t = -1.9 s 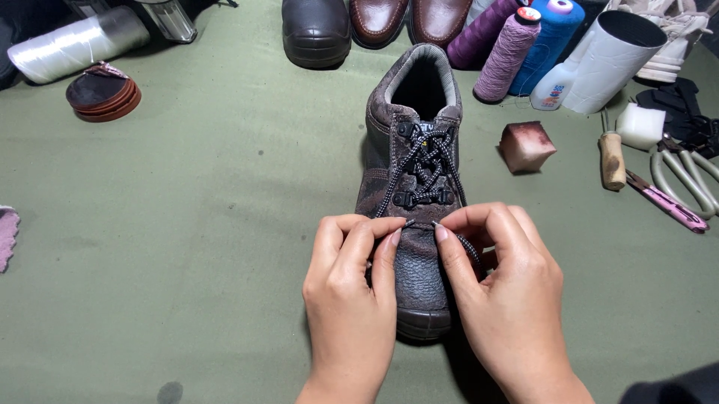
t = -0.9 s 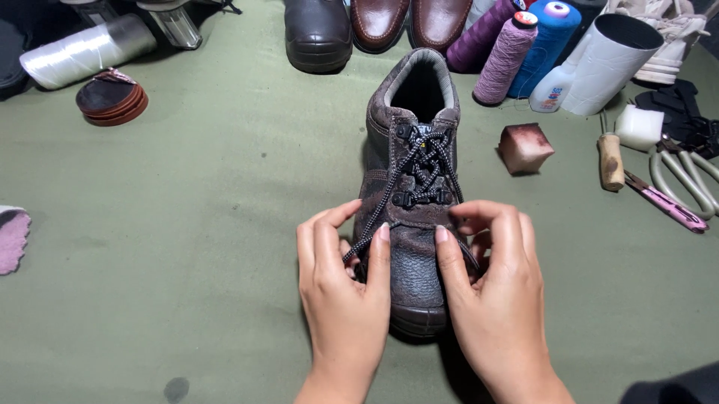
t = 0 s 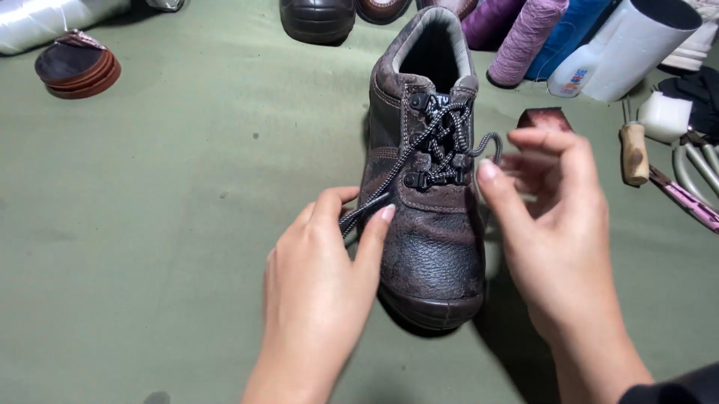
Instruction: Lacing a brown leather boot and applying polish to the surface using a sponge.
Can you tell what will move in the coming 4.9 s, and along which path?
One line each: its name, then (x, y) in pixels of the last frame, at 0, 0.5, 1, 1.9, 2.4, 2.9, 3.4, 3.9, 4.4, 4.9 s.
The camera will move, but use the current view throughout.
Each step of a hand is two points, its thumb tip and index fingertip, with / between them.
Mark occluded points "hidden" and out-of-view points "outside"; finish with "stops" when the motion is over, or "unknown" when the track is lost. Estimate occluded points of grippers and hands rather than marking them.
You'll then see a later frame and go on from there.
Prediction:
polish-stained sponge: (545, 121) hidden hidden hidden (549, 137) (601, 101) (531, 204) (514, 238) (478, 268) (472, 246)
left hand: (384, 213)/(359, 197) (458, 262)/(374, 206) (446, 261)/(374, 206) (293, 197)/(269, 185) (484, 347)/(442, 202) (487, 333)/(435, 189) (444, 342)/(379, 194) (478, 332)/(387, 194) (466, 320)/(395, 194) (465, 318)/(383, 193)
right hand: (485, 168)/(514, 140) (427, 144)/(433, 100) (413, 162)/(438, 129) (444, 175)/(439, 115) (544, 157)/(542, 119) (579, 128)/(635, 73) (537, 226)/(555, 183) (518, 250)/(528, 206) (436, 261)/(459, 236) (442, 239)/(461, 221)

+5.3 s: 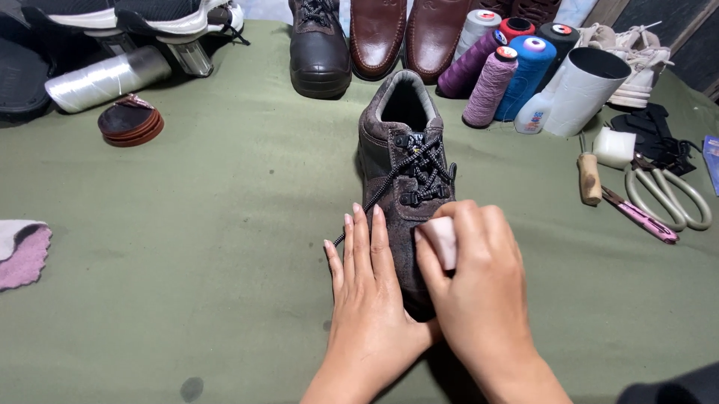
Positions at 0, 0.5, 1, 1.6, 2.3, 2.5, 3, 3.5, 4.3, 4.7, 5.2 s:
polish-stained sponge: (438, 241) (422, 254) (418, 254) (419, 254) (482, 253) (465, 282) (395, 309) (353, 301) (344, 306) (346, 312) (346, 286)
round shoe polish tin: (130, 121) (130, 121) (130, 121) (139, 119) (349, 269) (369, 305) (358, 324) (357, 325) (352, 334) (355, 327) (346, 303)
left hand: (446, 309)/(374, 211) (343, 278)/(311, 203) (153, 136)/(97, 134) (158, 124)/(127, 117) (383, 289)/(269, 207) (409, 318)/(306, 237) (387, 310)/(312, 254) (356, 294)/(299, 255) (336, 326)/(284, 277) (343, 314)/(281, 275) (364, 292)/(271, 240)
right hand: (419, 242)/(432, 226) (411, 257)/(428, 234) (406, 255)/(425, 232) (406, 256)/(425, 233) (455, 245)/(462, 225) (473, 271)/(460, 216) (370, 325)/(401, 267) (337, 367)/(358, 289) (314, 384)/(328, 314) (332, 375)/(331, 318) (343, 361)/(341, 289)

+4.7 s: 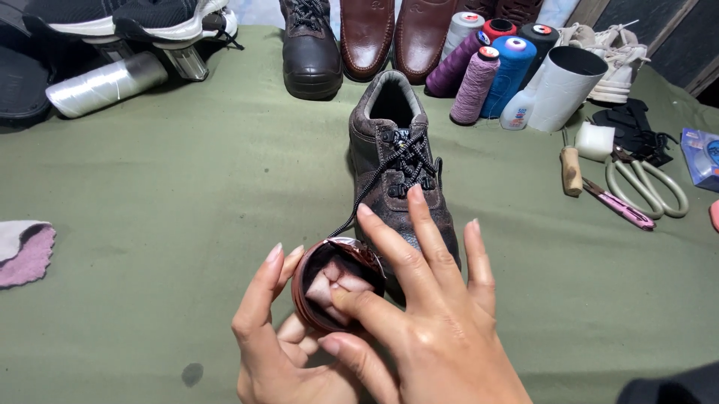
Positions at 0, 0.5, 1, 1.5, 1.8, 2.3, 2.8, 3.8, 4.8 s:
polish-stained sponge: (336, 288) (335, 263) (340, 244) (333, 238) (363, 232) (475, 217) (436, 220) (424, 230) (399, 241)
round shoe polish tin: (338, 285) (331, 263) (335, 243) (325, 246) (324, 253) (141, 168) (136, 184) stops
left hand: (333, 291)/(276, 257) (352, 270)/(266, 224) (360, 268)/(267, 202) (357, 272)/(259, 203) (363, 276)/(253, 208) (179, 178)/(63, 146) (410, 308)/(354, 184) (411, 307)/(359, 188) (402, 301)/(361, 189)
right hand: (323, 342)/(323, 296) (333, 329)/(330, 266) (336, 299)/(337, 253) (348, 270)/(345, 235) (386, 261)/(397, 221) (493, 228)/(499, 204) (441, 238)/(434, 216) (417, 251)/(418, 232) (402, 267)/(406, 250)

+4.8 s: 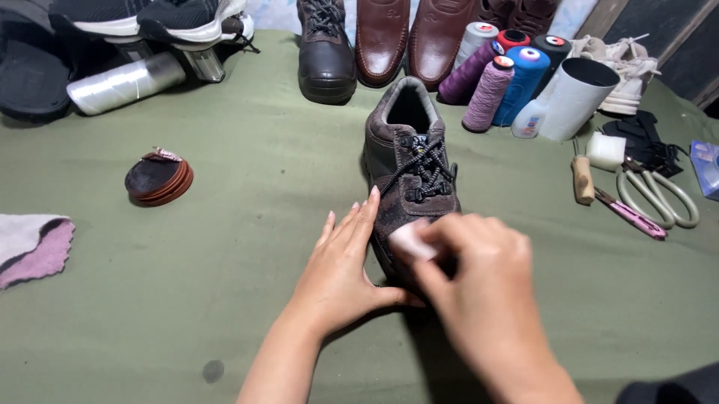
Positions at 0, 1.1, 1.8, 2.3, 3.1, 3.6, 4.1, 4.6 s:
polish-stained sponge: (413, 241) (435, 250) (431, 249) (434, 235) (423, 232) (426, 236) (434, 246) (434, 235)
right hand: (416, 267)/(421, 251) (439, 282)/(439, 256) (419, 294)/(424, 255) (421, 280)/(432, 229) (400, 289)/(409, 231) (411, 284)/(419, 231) (425, 288)/(426, 245) (425, 284)/(431, 234)

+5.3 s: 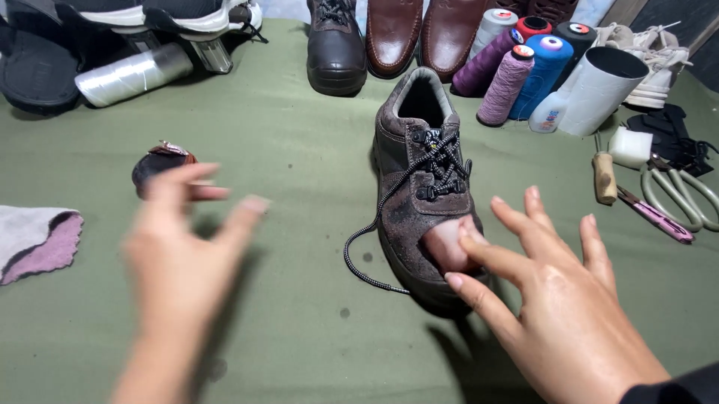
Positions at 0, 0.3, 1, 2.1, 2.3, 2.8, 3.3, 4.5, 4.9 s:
polish-stained sponge: (451, 242) (443, 243) (446, 244) (430, 252) (429, 251) (407, 266) (386, 281) (362, 280) (372, 275)
round shoe polish tin: (164, 168) (166, 172) (161, 162) (413, 276) (409, 273) (402, 275) (392, 278) (364, 265) (375, 270)
left hand: (257, 209)/(214, 172) (179, 188)/(52, 146) (182, 167)/(79, 142) (446, 280)/(355, 224) (447, 277)/(349, 226) (447, 303)/(340, 256) (430, 323)/(326, 277) (389, 291)/(318, 230) (416, 305)/(333, 232)
right hand: (458, 284)/(455, 242) (445, 289)/(441, 242) (448, 277)/(445, 241) (448, 283)/(457, 253) (449, 277)/(454, 260) (420, 322)/(415, 272) (394, 340)/(382, 297) (366, 363)/(363, 299) (377, 346)/(369, 276)

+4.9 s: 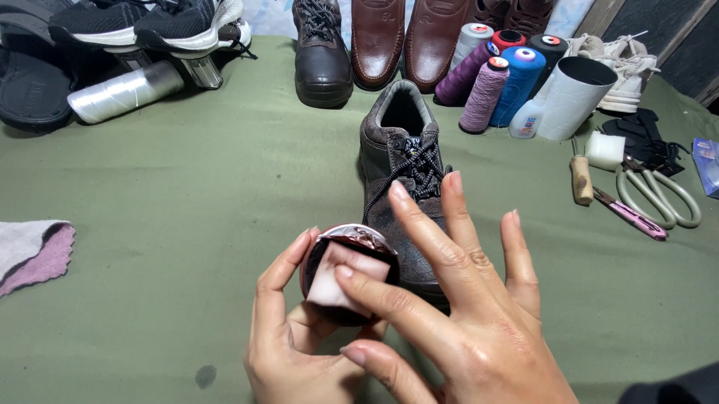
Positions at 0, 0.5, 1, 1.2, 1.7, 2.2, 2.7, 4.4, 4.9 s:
polish-stained sponge: (346, 277) (356, 285) (345, 280) (360, 267) (335, 276) (334, 287) (347, 278) (510, 202) (518, 199)
round shoe polish tin: (349, 273) (361, 278) (349, 274) (360, 275) (339, 272) (344, 282) (351, 287) (174, 184) (174, 184)
left hand: (392, 305)/(312, 239) (361, 294)/(315, 239) (351, 295)/(284, 234) (379, 295)/(277, 234) (358, 289)/(249, 234) (354, 290)/(261, 243) (378, 306)/(268, 240) (144, 119)/(76, 104) (153, 138)/(113, 122)
right hand: (351, 344)/(343, 278) (341, 351)/(351, 300) (326, 349)/(335, 295) (350, 329)/(350, 270) (331, 344)/(327, 282) (336, 332)/(323, 294) (355, 310)/(348, 274) (537, 210)/(547, 186) (546, 212)/(562, 180)

